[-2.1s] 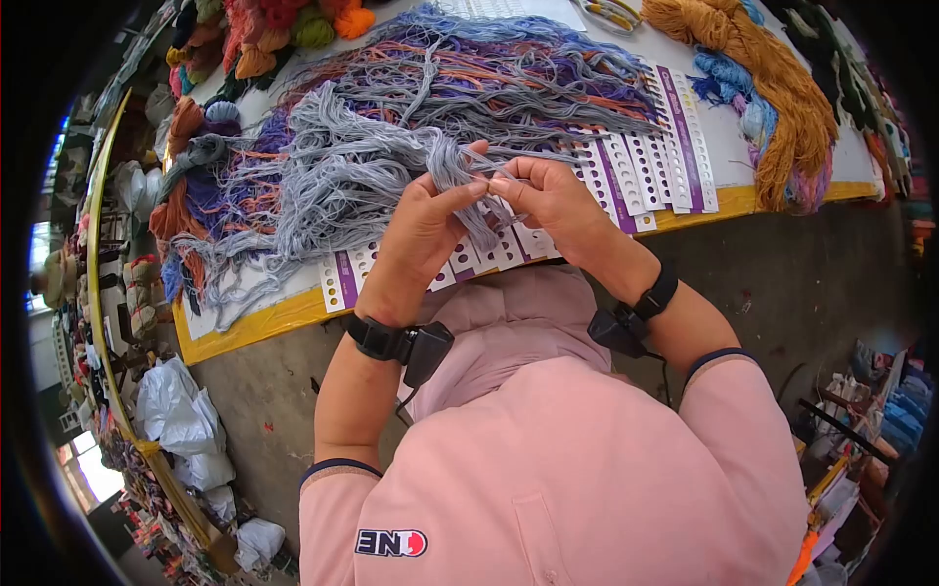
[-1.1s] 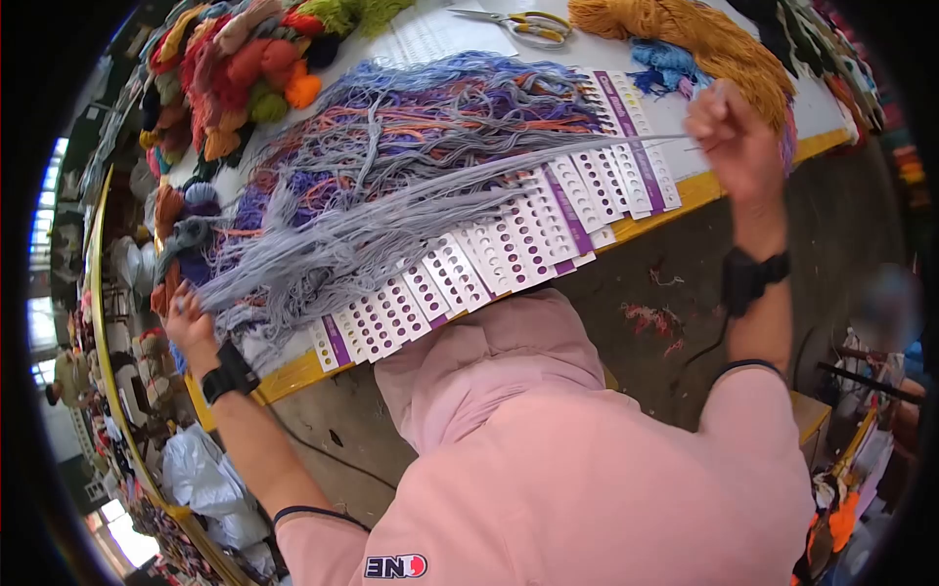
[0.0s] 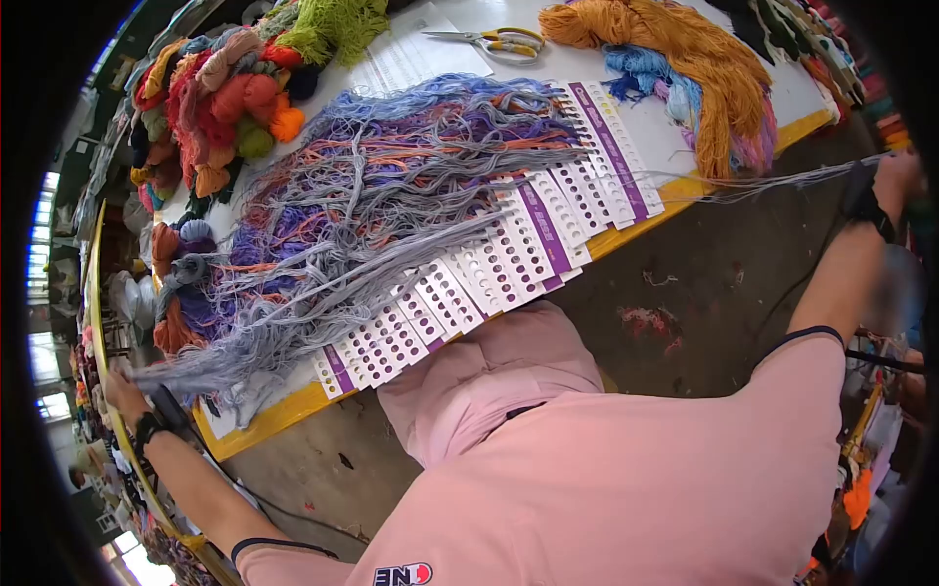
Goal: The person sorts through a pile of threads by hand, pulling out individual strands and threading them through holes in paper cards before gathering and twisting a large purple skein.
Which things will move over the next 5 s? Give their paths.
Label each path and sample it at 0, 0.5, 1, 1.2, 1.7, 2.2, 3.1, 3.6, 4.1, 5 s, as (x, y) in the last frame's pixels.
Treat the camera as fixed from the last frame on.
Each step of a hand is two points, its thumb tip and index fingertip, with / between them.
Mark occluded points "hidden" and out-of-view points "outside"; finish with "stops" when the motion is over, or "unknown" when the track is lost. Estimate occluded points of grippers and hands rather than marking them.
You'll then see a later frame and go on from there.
grey-blue thread bundle: (264, 340) (345, 246) (362, 241) (364, 241) (357, 243) (365, 240) (347, 247) (280, 302) (293, 289) (287, 293)
grey-blue thread strand: (785, 179) (678, 166) (677, 163) (676, 163) (693, 179) (535, 179) (484, 191) (376, 256) hidden hidden
left hand: (118, 358)/(117, 355) (511, 187)/(517, 184) (537, 189)/(539, 186) (538, 188)/(539, 187) (520, 193)/(512, 197) (515, 184)/(520, 194) (429, 188)/(428, 195) (108, 291)/(113, 290) (372, 230)/(412, 209) (349, 267)/(389, 246)

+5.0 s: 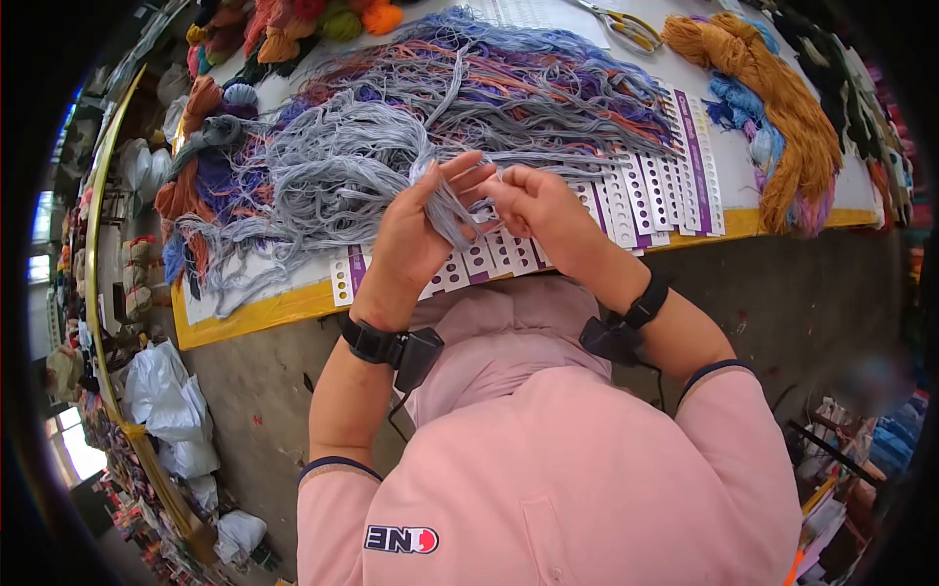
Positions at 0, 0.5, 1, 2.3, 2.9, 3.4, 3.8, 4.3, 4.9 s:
grey-blue thread bundle: (345, 168) (341, 171) (341, 172) (319, 210) (468, 129) (472, 128) (472, 127) (494, 124) (506, 116)
grey-blue thread strand: hidden hidden (482, 189) (805, 235) (782, 211) (781, 211) (781, 212) (791, 210) (797, 209)
left hand: (430, 162)/(476, 158) (438, 164)/(482, 158) (468, 187)/(471, 158) (138, 178)/(140, 184) (645, 165)/(649, 167) (646, 164)/(646, 169) (642, 159)/(634, 164) (649, 115)/(653, 119) (691, 144)/(686, 150)
right hand: (492, 189)/(485, 196) (471, 200)/(469, 205) (495, 194)/(495, 198) (892, 186)/(885, 172) (668, 163)/(670, 169) (666, 159)/(665, 161) (667, 158)/(668, 164) (703, 146)/(698, 151) (727, 149)/(718, 151)

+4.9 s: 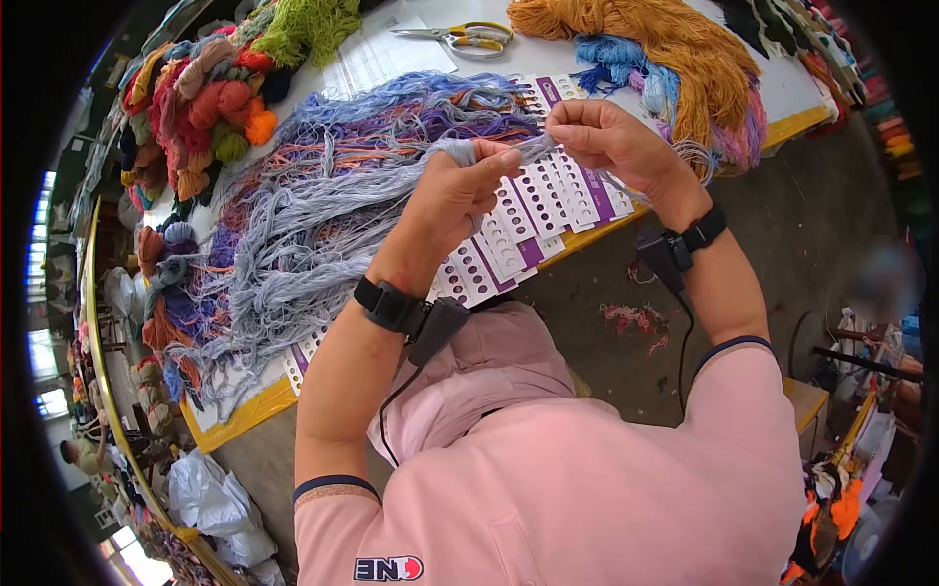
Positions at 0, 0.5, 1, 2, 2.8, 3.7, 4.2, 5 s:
grey-blue thread bundle: (315, 227) (330, 211) (332, 237) (339, 249) (327, 238) (266, 285) (265, 270) (259, 282)
grey-blue thread strand: (678, 158) (688, 157) (679, 157) (671, 157) (666, 159) (362, 213) hidden hidden
left hand: (513, 151)/(513, 159) (526, 135)/(523, 135) (491, 151)/(496, 159) (509, 177)/(504, 178) (497, 156)/(503, 168) (148, 264)/(150, 256) (345, 208)/(378, 193) (324, 233)/(361, 216)
right hand: (558, 133)/(553, 140) (542, 96)/(516, 100) (538, 147)/(548, 148) (525, 152)/(529, 157) (531, 177)/(538, 170) (524, 168)/(535, 181) (415, 211)/(421, 209) (367, 247)/(369, 249)

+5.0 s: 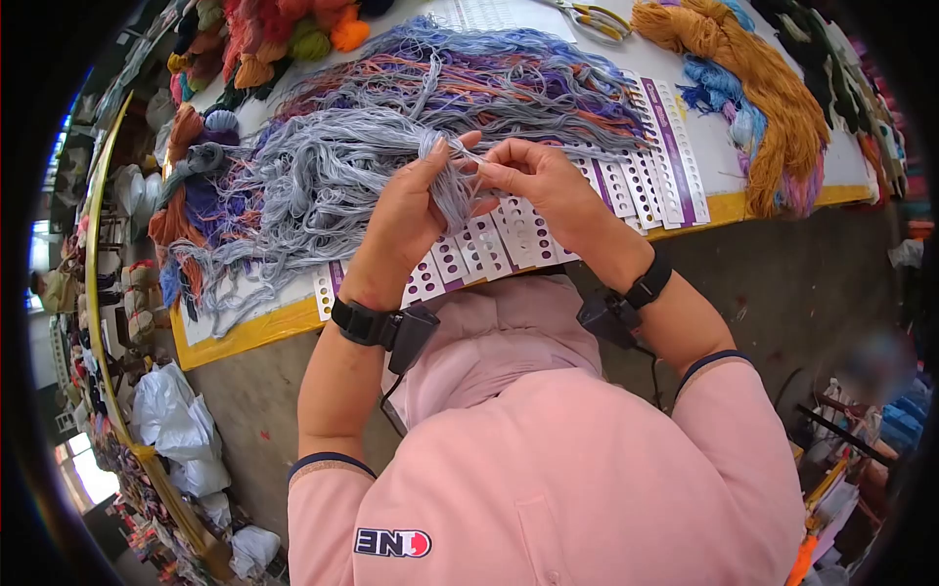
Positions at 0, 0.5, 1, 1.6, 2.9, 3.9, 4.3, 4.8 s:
grey-blue thread bundle: (337, 173) (334, 175) (337, 173) (296, 222) (461, 128) (435, 132) stops
grey-blue thread strand: hidden (480, 162) (481, 177) (743, 188) (767, 203) stops
left hand: (436, 141)/(475, 140) (428, 144)/(471, 135) (413, 149)/(456, 163) (160, 215)/(164, 203) (639, 157)/(638, 156) (622, 148)/(619, 152) (623, 138)/(618, 145) (635, 123)/(637, 128)
right hand: (486, 169)/(483, 173) (492, 172)/(486, 177) (499, 187)/(499, 198) (861, 177)/(858, 173) (656, 158)/(656, 157) (653, 150)/(652, 154) stops

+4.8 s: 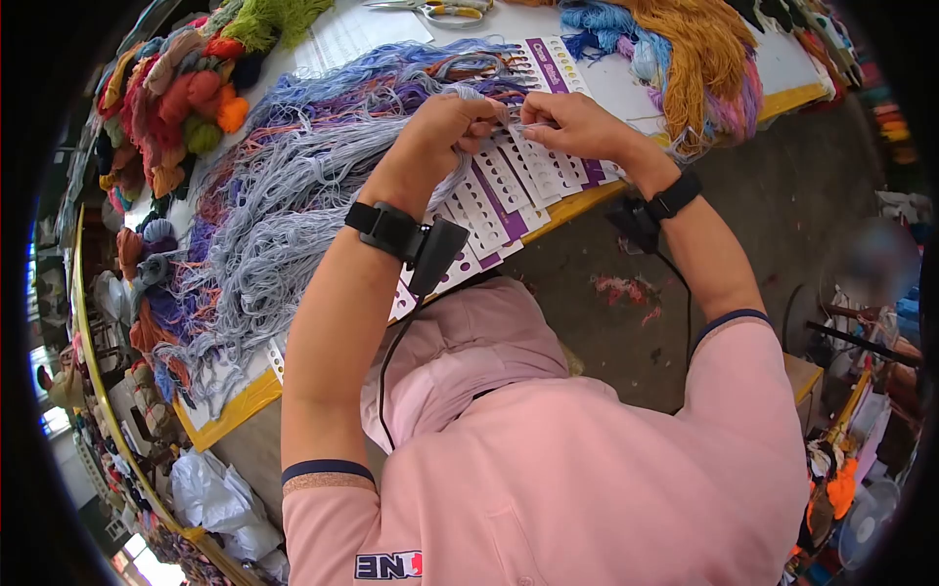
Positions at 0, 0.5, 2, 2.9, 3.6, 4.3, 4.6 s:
grey-blue thread bundle: (296, 205) (299, 209) (293, 208) (299, 195) (256, 225) (283, 238) (267, 249)
grey-blue thread strand: (678, 145) (682, 143) (678, 141) (516, 125) (342, 123) (334, 129) (334, 129)
white and purple punched card: (536, 168) (538, 166) (536, 165) (549, 165) (538, 169) (514, 182) (529, 137)
left hand: (496, 107)/(502, 111) (482, 144)/(469, 137) (493, 114)/(485, 122) (481, 101)/(479, 113) (155, 140)/(162, 130) (490, 141)/(485, 149) (418, 116)/(429, 141)
right hand: (528, 133)/(533, 124) (532, 124)/(536, 120) (527, 130)/(531, 125) (528, 134)/(536, 129) (529, 130)/(539, 136) (526, 198)/(516, 164) (545, 149)/(539, 134)

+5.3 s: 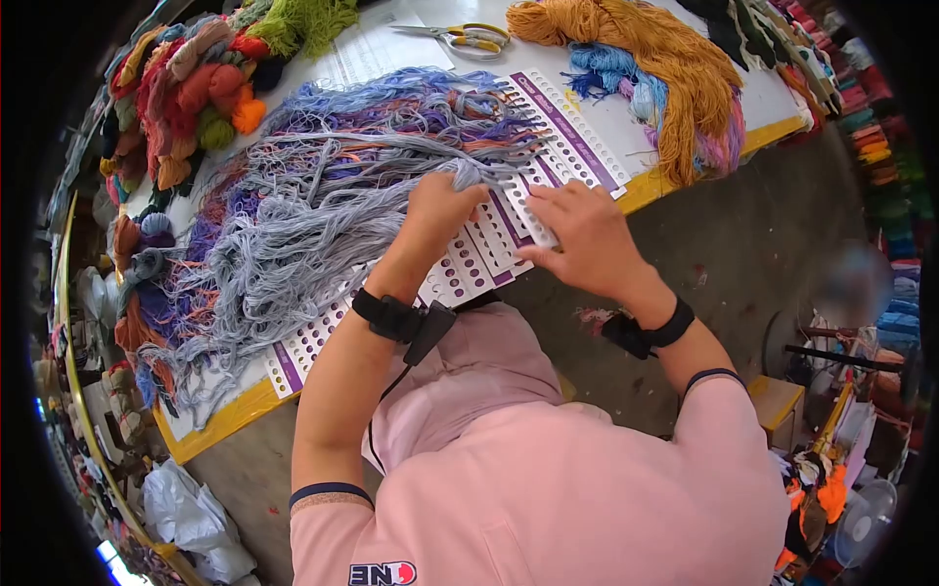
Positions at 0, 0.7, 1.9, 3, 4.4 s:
white and purple punched card: (531, 214) (553, 205) (529, 224) (542, 209) (553, 191)
left hand: (484, 185)/(480, 198) (510, 201)/(508, 214) (496, 225)/(491, 235) (505, 218)/(506, 234) (484, 190)/(487, 194)
right hand: (527, 249)/(538, 204) (555, 187)/(563, 149) (553, 163)/(564, 141) (556, 189)/(559, 172) (572, 168)/(569, 165)

